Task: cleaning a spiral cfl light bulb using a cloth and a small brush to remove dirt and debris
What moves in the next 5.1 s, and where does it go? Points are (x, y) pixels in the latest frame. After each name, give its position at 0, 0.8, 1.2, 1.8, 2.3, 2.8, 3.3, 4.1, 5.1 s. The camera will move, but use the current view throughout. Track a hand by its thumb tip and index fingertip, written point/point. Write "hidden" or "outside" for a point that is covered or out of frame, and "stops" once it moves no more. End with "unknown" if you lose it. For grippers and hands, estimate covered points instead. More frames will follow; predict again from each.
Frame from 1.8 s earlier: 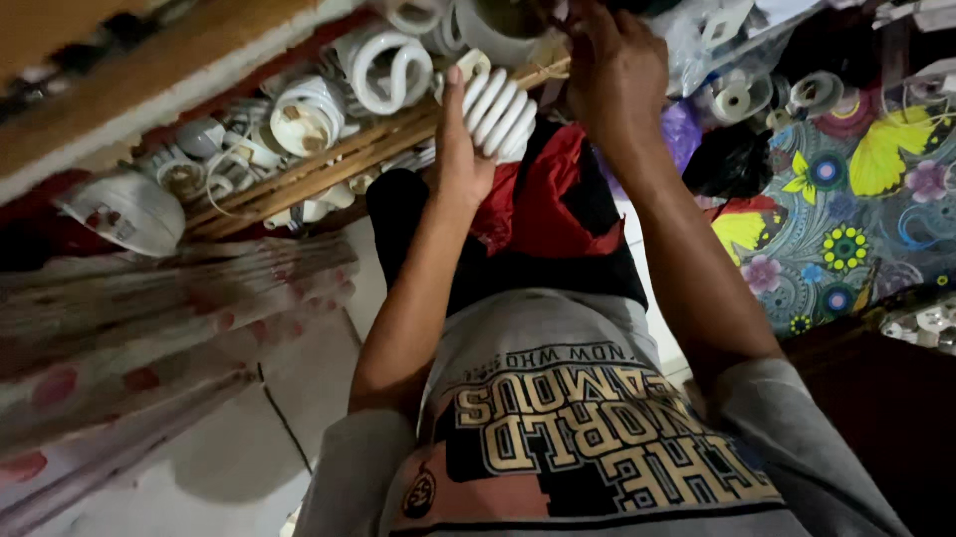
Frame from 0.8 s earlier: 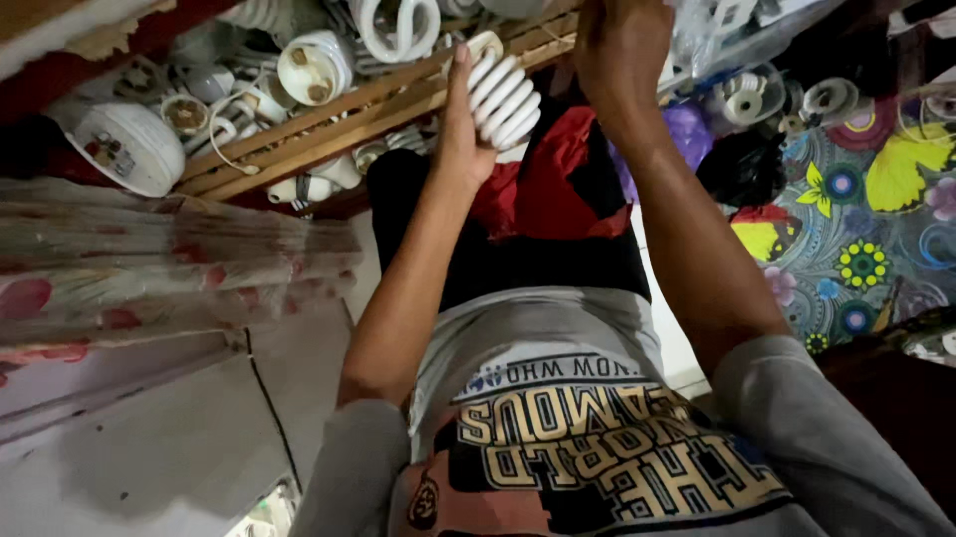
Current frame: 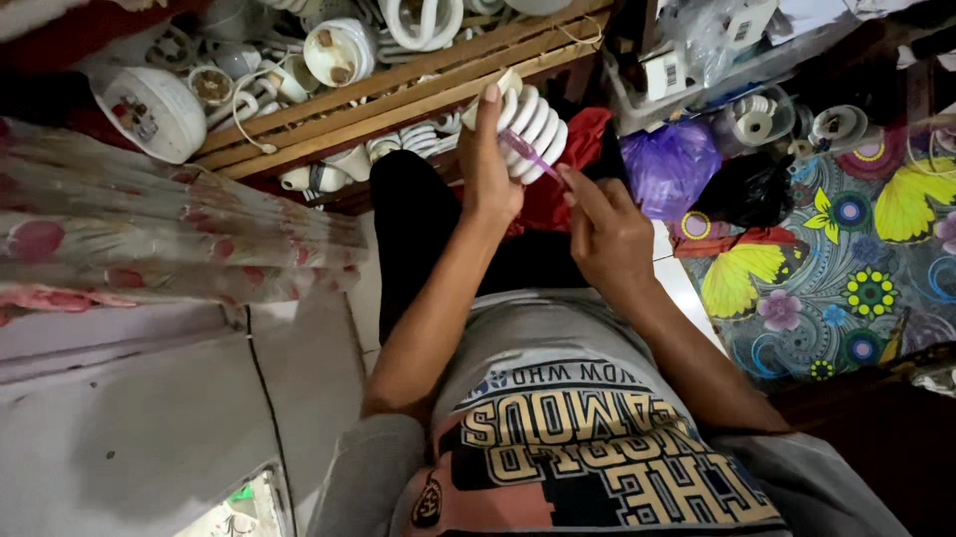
white spiral CFL bulb: (523, 128) (509, 145) (505, 143) (508, 146) (511, 147) (512, 151) (518, 156) (509, 152) (504, 145)
pink toothbrush: (544, 166) (554, 152) (558, 143) (566, 162) (539, 182) (550, 156) (550, 141) (546, 166) (518, 189)
left hand: (491, 97)/(511, 98) (479, 87)/(500, 120) (473, 92)/(502, 115) (471, 110)/(502, 110) (467, 113)/(494, 110) (470, 112)/(494, 112) (472, 116)/(491, 110) (460, 117)/(483, 119) (468, 111)/(505, 111)
right hand: (585, 203)/(565, 167) (567, 201)/(556, 198) (574, 200)/(561, 193) (588, 215)/(569, 186) (567, 207)/(558, 185) (569, 178)/(559, 153) (577, 193)/(559, 165) (568, 190)/(557, 163) (572, 212)/(552, 175)

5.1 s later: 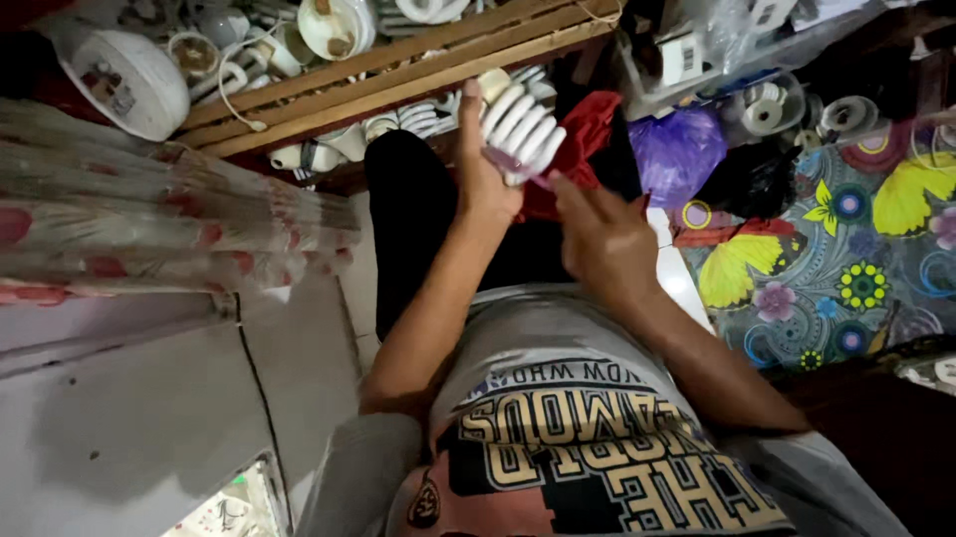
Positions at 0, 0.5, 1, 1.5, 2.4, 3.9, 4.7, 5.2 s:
pink toothbrush: (532, 176) (576, 142) (552, 163) (547, 173) (582, 112) (562, 146) (557, 153) (565, 137)
left hand: (481, 89)/(518, 89) (465, 91)/(509, 84) (465, 91)/(508, 83) (474, 87)/(524, 89) (503, 70)/(519, 101) stops
right hand: (588, 201)/(569, 162) (596, 195)/(579, 161) (589, 199)/(569, 168) (595, 199)/(574, 160) (601, 168)/(587, 140) (587, 177)/(579, 158) (579, 181)/(570, 158) (590, 173)/(581, 152)

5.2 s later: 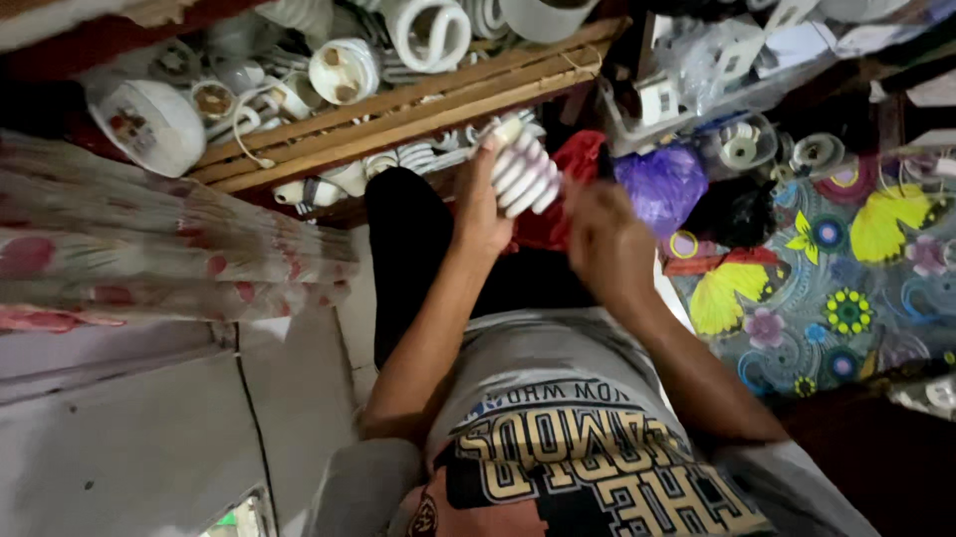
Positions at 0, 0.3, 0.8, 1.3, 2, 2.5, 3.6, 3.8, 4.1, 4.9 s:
white spiral CFL bulb: (521, 169) (520, 171) (527, 177) (519, 175) (512, 167) (502, 163) (518, 171) (518, 169) (523, 176) (525, 175)
pink toothbrush: (556, 175) (559, 160) (557, 168) (556, 163) (556, 184) (537, 215) (567, 165) (564, 158) (547, 189) (564, 160)
left hand: (495, 122)/(510, 137) (493, 121)/(511, 143) (491, 115)/(503, 151) (504, 116)/(510, 154) (489, 126)/(509, 140) (467, 120)/(499, 131) (486, 116)/(510, 138) (501, 120)/(517, 143) (505, 112)/(502, 149) (509, 130)/(512, 153)
right hand: (579, 207)/(570, 188) (572, 205)/(568, 184) (571, 199)/(567, 177) (580, 207)/(566, 184) (573, 233)/(557, 206) (573, 237)/(564, 215) (576, 207)/(570, 190) (580, 208)/(570, 183) (572, 213)/(561, 192) (581, 205)/(573, 194)

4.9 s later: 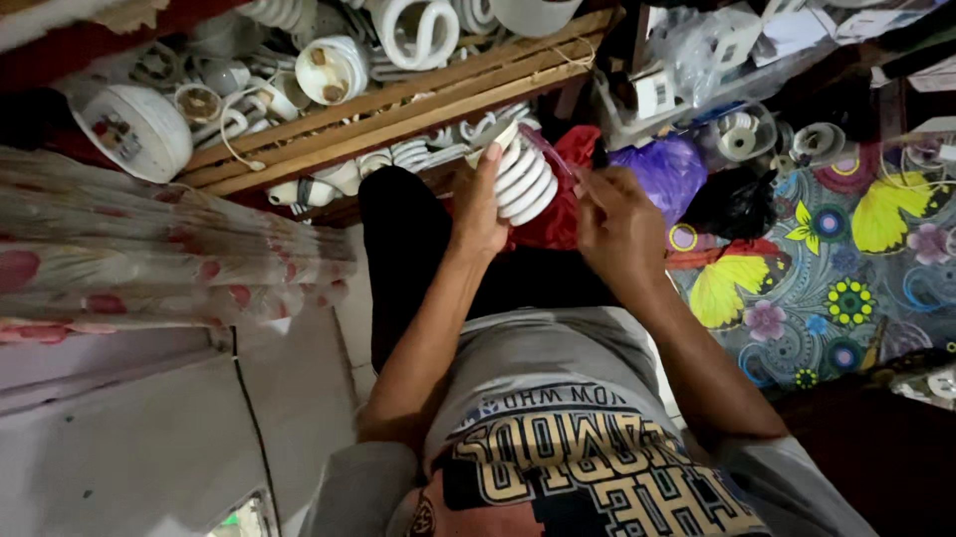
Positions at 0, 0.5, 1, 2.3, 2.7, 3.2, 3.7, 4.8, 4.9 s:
white spiral CFL bulb: (520, 178) (514, 178) (511, 172) (497, 165) (495, 168) (506, 170) (513, 173) (511, 183) (515, 180)
pink toothbrush: (559, 161) (557, 185) (523, 213) (550, 178) (546, 177) (540, 190) (532, 190) (543, 190) (557, 186)
left hand: (503, 132)/(506, 155) (484, 136)/(494, 153) (477, 145)/(502, 139) (470, 135)/(500, 128) (464, 139)/(492, 135) (474, 141)/(502, 135) (488, 145)/(513, 139) (482, 154)/(506, 146) (485, 151)/(505, 142)
right hand: (577, 207)/(569, 195) (566, 218)/(556, 194) (580, 240)/(548, 206) (572, 232)/(548, 198) (570, 223)/(551, 204) (560, 229)/(541, 204) (574, 219)/(557, 192) (569, 221)/(555, 194) (573, 212)/(563, 186)

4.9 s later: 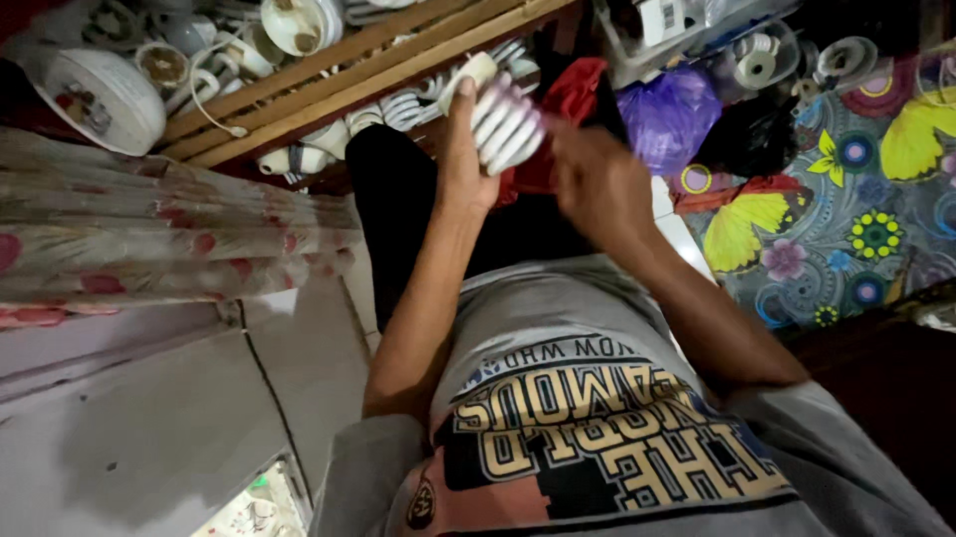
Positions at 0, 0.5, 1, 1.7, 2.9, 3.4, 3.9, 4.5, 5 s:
white spiral CFL bulb: (500, 119) (499, 111) (496, 116) (494, 112) (491, 109) (489, 103) (491, 113) (492, 115) (504, 107)
pink toothbrush: (544, 119) (536, 92) (530, 136) (512, 161) (549, 119) (546, 113) (539, 106) (535, 117) (549, 95)
left hand: (463, 87)/(486, 77) (460, 83)/(471, 71) (461, 83)/(489, 78) (448, 73)/(474, 69) (441, 75)/(484, 72) (435, 53)/(473, 69) (456, 56)/(479, 88) (466, 59)/(481, 90) (473, 57)/(493, 78)
right hand: (564, 148)/(551, 119) (567, 134)/(551, 101) (560, 162)/(540, 127) (564, 182)/(536, 146) (568, 174)/(549, 148) (570, 145)/(561, 124) (560, 140)/(552, 119) (556, 146)/(549, 122) (571, 129)/(561, 112)

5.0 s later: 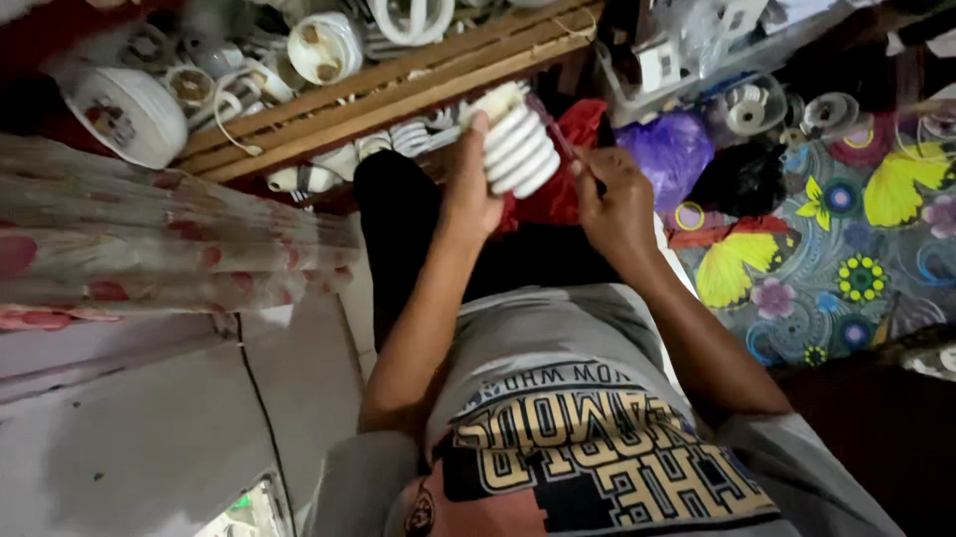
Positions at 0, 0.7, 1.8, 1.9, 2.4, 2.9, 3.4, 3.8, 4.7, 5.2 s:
white spiral CFL bulb: (517, 145) (507, 159) (508, 156) (506, 148) (499, 149) (495, 149) (488, 146) (488, 144) (487, 142) (507, 152)
pink toothbrush: (559, 136) (538, 159) (536, 171) (536, 163) (550, 160) (547, 173) (521, 199) (528, 198) (548, 163) (554, 148)
left hand: (491, 99)/(507, 118) (490, 102)/(492, 137) (476, 103)/(487, 125) (475, 102)/(488, 127) (472, 96)/(489, 120) (457, 93)/(478, 117) (454, 104)/(474, 116) (444, 105)/(477, 113) (451, 95)/(476, 108) (478, 87)/(495, 125)
right hand: (578, 168)/(569, 152) (560, 183)/(554, 168) (554, 200)/(545, 181) (561, 198)/(552, 175) (564, 196)/(553, 177) (554, 212)/(542, 190) (552, 220)/(542, 200) (552, 213)/(549, 191) (570, 186)/(566, 168) (566, 175)/(564, 159)

